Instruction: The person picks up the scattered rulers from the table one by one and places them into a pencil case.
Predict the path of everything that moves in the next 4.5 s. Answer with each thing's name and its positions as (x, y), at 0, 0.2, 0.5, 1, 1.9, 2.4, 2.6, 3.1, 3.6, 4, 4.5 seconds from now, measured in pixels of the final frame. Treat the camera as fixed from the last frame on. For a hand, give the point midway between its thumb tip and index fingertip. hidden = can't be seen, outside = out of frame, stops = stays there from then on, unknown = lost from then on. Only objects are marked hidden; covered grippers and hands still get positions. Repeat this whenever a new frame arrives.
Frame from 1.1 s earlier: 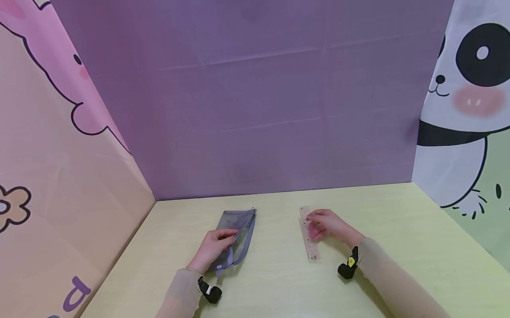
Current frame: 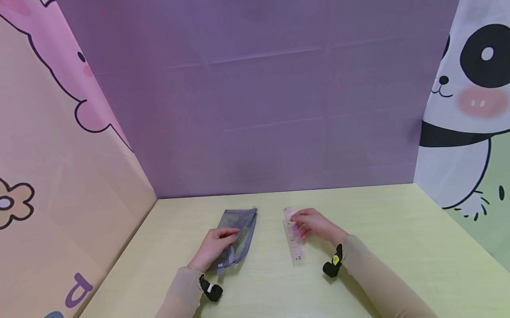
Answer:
pink transparent ruler: (293, 236) (290, 237) (283, 238) (274, 240) (264, 241) (259, 239) (256, 239) (248, 239) (243, 240) hidden hidden
right hand: (283, 219) (279, 220) (274, 221) (266, 224) (256, 224) (252, 224) (249, 224) (246, 223) (241, 225) (237, 228) (237, 228)

